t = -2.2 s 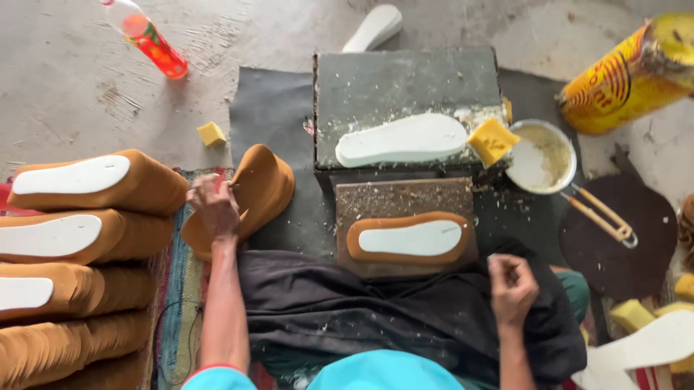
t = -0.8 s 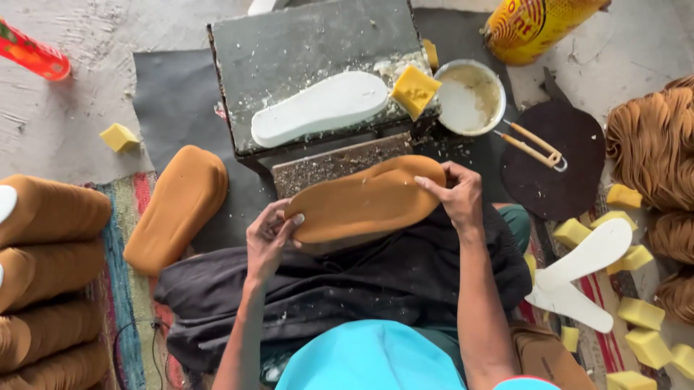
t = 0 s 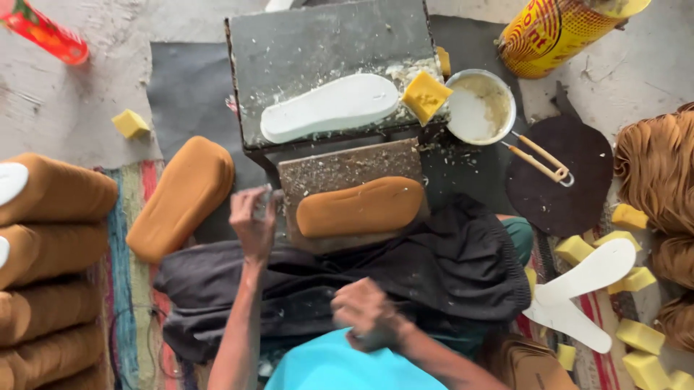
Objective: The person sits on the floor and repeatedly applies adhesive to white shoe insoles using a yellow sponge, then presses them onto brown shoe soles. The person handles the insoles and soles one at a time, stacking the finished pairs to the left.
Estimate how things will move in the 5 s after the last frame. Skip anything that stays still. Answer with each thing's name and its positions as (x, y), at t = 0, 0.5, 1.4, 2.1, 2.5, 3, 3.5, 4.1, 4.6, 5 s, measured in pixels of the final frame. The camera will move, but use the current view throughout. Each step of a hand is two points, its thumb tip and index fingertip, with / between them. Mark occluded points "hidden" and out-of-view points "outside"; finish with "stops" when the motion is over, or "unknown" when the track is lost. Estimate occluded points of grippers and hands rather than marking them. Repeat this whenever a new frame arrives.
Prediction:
yellow glue sponge: (426, 96) (457, 83) (345, 89) (360, 93) (282, 148) (402, 108) (375, 81) (377, 108) stops
white shoe insole: (331, 106) (336, 98) (321, 86) (295, 77) (295, 77) (334, 97) (257, 137) (352, 231) (370, 218) (364, 219)
left hand: (280, 194)/(269, 183) (281, 138)/(278, 118) (277, 136)/(288, 124) (328, 80)/(330, 69) (358, 86)/(389, 51) (284, 137)/(289, 126) (191, 155)/(188, 141) (292, 224)/(281, 205) (313, 211)/(294, 194) (322, 205)/(306, 192)
right hand: (356, 302)/(353, 304) (451, 106)/(465, 89) (376, 107)/(347, 91) (377, 116)/(388, 93) (300, 176)/(295, 146) (403, 137)/(398, 104) (378, 117)/(382, 83) (417, 202)/(425, 191) (415, 189)/(432, 177) (421, 196)/(417, 193)

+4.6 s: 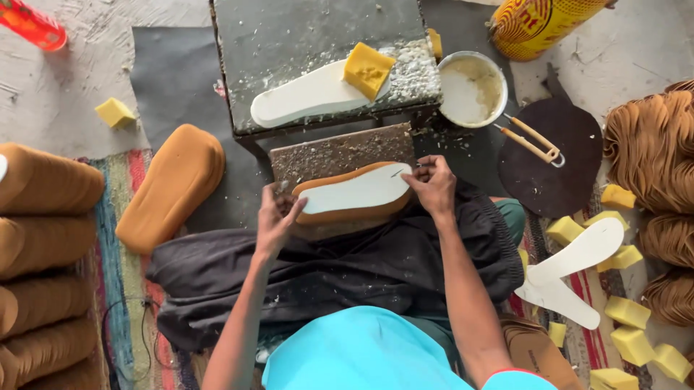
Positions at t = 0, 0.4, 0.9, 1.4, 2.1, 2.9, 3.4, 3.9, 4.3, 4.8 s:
white shoe insole: (355, 191) (349, 193) (345, 192) (337, 193) (324, 221) (324, 221) (324, 221) (324, 221) hidden hidden
brown shoe sole: (168, 187) (168, 187) (168, 187) (168, 187) (183, 191) (206, 218) (184, 195) (319, 247) (346, 199) (351, 190)
left hand: (302, 199)/(283, 183) (311, 194)/(295, 182) (315, 197)/(298, 184) (306, 194)/(306, 168) (194, 166)/(180, 156) (197, 203)/(200, 184) (209, 183)/(209, 170) (283, 260)/(285, 232) (292, 203)/(290, 191) (290, 197)/(286, 187)
right hand: (403, 174)/(419, 162) (409, 181)/(405, 178) (401, 214)/(366, 184) (400, 202)/(388, 181) (453, 202)/(448, 200) (311, 218)/(330, 166) (365, 243)/(381, 215) (374, 227)/(370, 218) (403, 180)/(404, 170) (404, 173)/(411, 166)

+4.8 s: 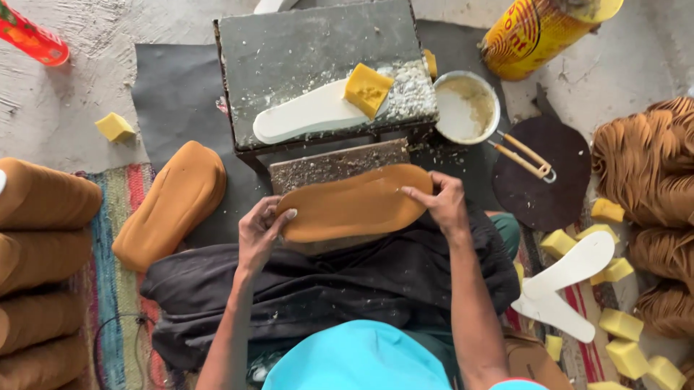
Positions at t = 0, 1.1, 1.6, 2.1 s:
yellow glue sponge: (368, 89) (440, 84) (462, 85) (390, 88)
white shoe insole: (317, 110) (318, 104) (325, 91) (308, 106)
left hand: (292, 210)/(289, 200) (277, 145)/(268, 127) (274, 144)/(272, 127) (258, 142)/(271, 132)
right hand: (406, 188)/(413, 181) (438, 110)/(451, 89) (459, 120)/(467, 96) (403, 110)/(387, 91)

